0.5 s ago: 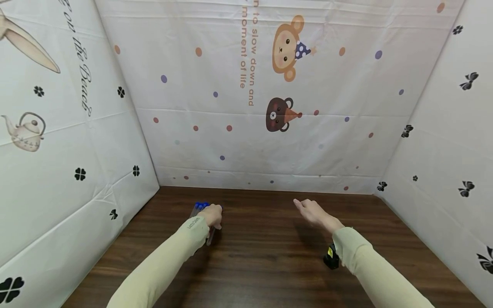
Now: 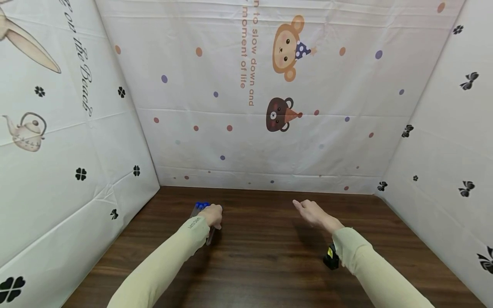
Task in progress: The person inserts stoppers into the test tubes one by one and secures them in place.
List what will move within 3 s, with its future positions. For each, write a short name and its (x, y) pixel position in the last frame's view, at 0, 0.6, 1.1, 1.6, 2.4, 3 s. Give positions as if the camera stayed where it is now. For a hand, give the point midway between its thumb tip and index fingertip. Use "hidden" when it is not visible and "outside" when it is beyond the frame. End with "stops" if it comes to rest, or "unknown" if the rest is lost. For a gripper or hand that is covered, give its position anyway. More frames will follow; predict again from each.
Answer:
left hand: (220, 227) (241, 204) (254, 182) (242, 189) (241, 195) (240, 194)
right hand: (300, 211) (266, 196) (272, 172) (296, 180) (304, 185) (303, 185)

